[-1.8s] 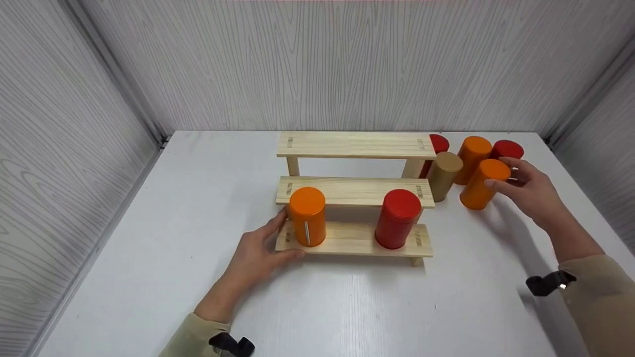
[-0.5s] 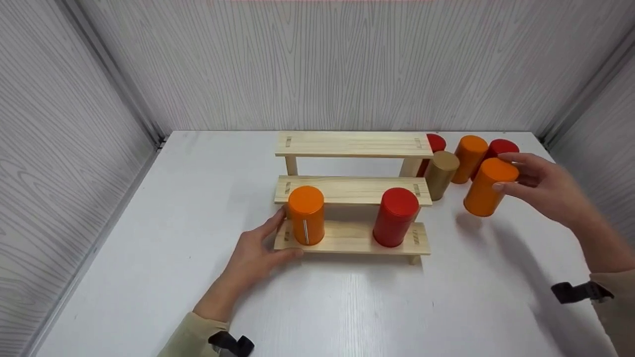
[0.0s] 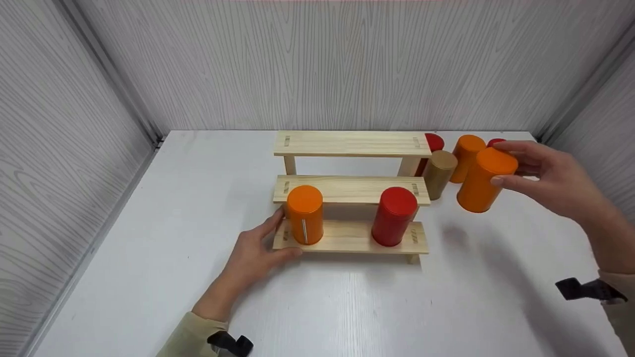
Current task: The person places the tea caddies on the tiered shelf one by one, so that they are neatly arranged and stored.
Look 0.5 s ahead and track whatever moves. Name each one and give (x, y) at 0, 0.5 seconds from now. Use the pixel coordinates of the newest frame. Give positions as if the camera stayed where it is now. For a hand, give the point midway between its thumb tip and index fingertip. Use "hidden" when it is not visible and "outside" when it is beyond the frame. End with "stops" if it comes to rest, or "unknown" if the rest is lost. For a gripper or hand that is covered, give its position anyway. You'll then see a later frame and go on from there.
orange tea caddy: (486, 179) (475, 169)
right hand: (487, 160) (477, 147)

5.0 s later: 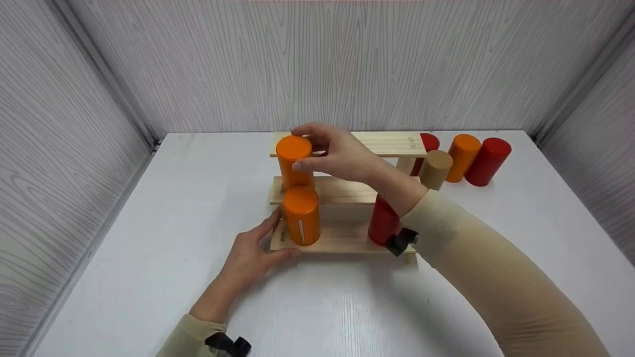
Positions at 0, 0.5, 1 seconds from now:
right hand: (287, 146) (291, 142) (326, 121)

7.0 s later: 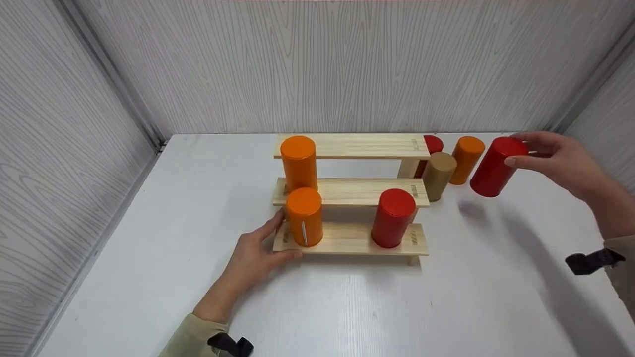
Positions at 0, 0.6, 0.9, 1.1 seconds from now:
red tea caddy: (498, 167) (481, 162) (467, 159) (457, 158)
right hand: (503, 146) (486, 140) (472, 137) (460, 136)

